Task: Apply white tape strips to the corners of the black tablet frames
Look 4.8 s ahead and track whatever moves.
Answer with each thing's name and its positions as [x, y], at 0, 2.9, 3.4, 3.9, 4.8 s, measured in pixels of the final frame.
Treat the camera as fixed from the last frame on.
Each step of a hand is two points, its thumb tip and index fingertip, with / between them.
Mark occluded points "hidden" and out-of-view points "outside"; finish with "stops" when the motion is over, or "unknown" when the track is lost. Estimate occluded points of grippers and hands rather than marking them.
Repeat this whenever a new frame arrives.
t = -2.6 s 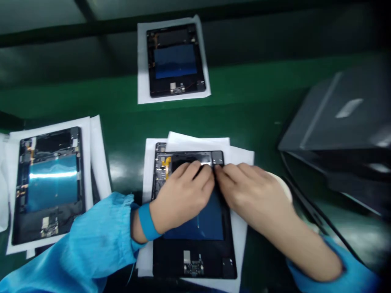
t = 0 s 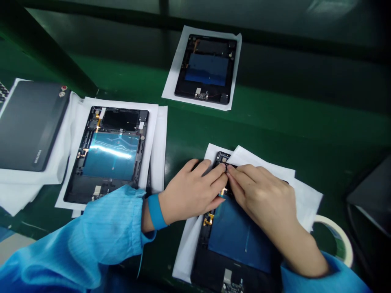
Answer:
black tablet frame with blue panel: [206, 69] [252, 216] [236, 220] [245, 237] [245, 237]
white tape strip: [227, 165] [87, 114] stops
white tape strip: hidden hidden outside [371, 267] [246, 171]
left hand: [224, 196]/[225, 175] [231, 285]/[233, 233] [207, 253]/[216, 212] [234, 237]/[236, 217] [240, 210]/[241, 178]

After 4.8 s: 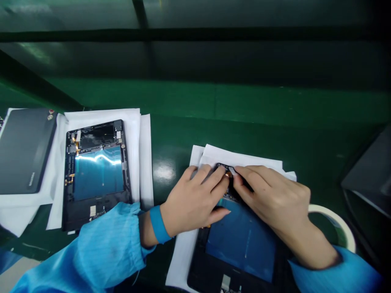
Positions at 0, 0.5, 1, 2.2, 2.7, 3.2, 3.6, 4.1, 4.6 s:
white tape strip: hidden hidden hidden [316, 210] [264, 212] [267, 209] [262, 212] [258, 214] [274, 197]
left hand: [230, 211]/[228, 178] [229, 208]/[225, 177] [225, 201]/[226, 175] [240, 207]/[245, 187] [286, 214]/[267, 204] [296, 213]/[279, 212] [306, 218]/[285, 214] [281, 202]/[277, 208] [285, 203]/[273, 206]
right hand: [236, 174]/[237, 169] [232, 175]/[230, 172] [301, 219]/[290, 197] [387, 245]/[376, 236] [307, 228]/[289, 205] [316, 227]/[297, 203] [314, 228]/[293, 204] [295, 229]/[291, 209] [301, 210]/[306, 200]

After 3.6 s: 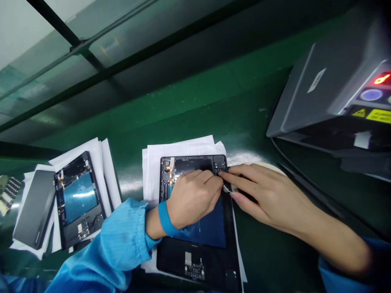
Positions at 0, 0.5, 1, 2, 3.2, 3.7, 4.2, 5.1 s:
black tablet frame with blue panel: [197, 220] [197, 220] [197, 220] [197, 220] [197, 220] [58, 209] [76, 199] [76, 199]
white tape strip: [172, 163] [172, 163] [172, 163] [172, 163] [172, 163] [30, 173] [61, 173] [61, 173]
white tape strip: [227, 190] [227, 193] [235, 172] [233, 174] hidden [85, 158] [86, 165] [86, 165]
white tape strip: hidden hidden hidden hidden hidden hidden [353, 147] [208, 173]
left hand: [222, 184]/[219, 186] [214, 177]/[214, 183] [216, 177]/[212, 182] [217, 176]/[213, 182] [165, 193]/[162, 183] [5, 208]/outside unknown
right hand: [232, 190]/[221, 175] [226, 197]/[221, 180] [228, 178]/[226, 169] [226, 181]/[225, 175] [224, 206]/[216, 187] unknown

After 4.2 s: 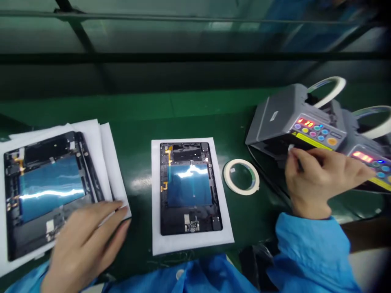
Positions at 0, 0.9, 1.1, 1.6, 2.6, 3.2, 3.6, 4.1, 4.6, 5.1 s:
white tape strip: [291, 148] [211, 163] [211, 163] [210, 169] [209, 169] [207, 167] [207, 168] [207, 167] [208, 166] hidden
right hand: [287, 152]/[296, 152] [214, 163]/[208, 159] [214, 164]/[208, 157] [213, 169]/[209, 158] [212, 169]/[206, 156] [211, 166]/[205, 155] [210, 166]/[204, 156] [211, 163]/[205, 154] [211, 163]/[204, 153] [210, 166]/[204, 155]

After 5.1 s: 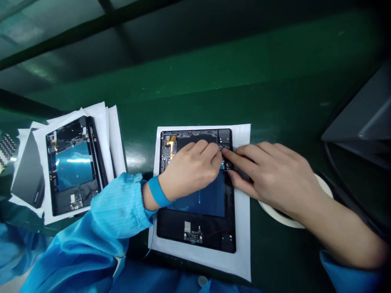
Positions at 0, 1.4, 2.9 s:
white tape strip: hidden [219, 160] [212, 147]
left hand: [216, 159]/[215, 155] [210, 166]/[216, 156] [212, 166]/[217, 154]
right hand: [230, 169]/[225, 152] [236, 163]/[225, 150] [228, 151]/[227, 144]

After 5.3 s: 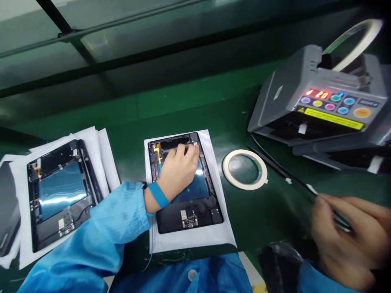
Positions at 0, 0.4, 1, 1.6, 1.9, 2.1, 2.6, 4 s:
white tape strip: hidden [262, 201] [163, 145] [161, 148] [159, 148] [159, 149] [160, 150] [160, 144]
left hand: [192, 159]/[197, 147] [168, 175]/[170, 160] [169, 172]/[160, 152] [168, 170]/[161, 153] [168, 170]/[161, 153] [168, 171]/[161, 154] [167, 171]/[160, 157] [168, 164]/[161, 147]

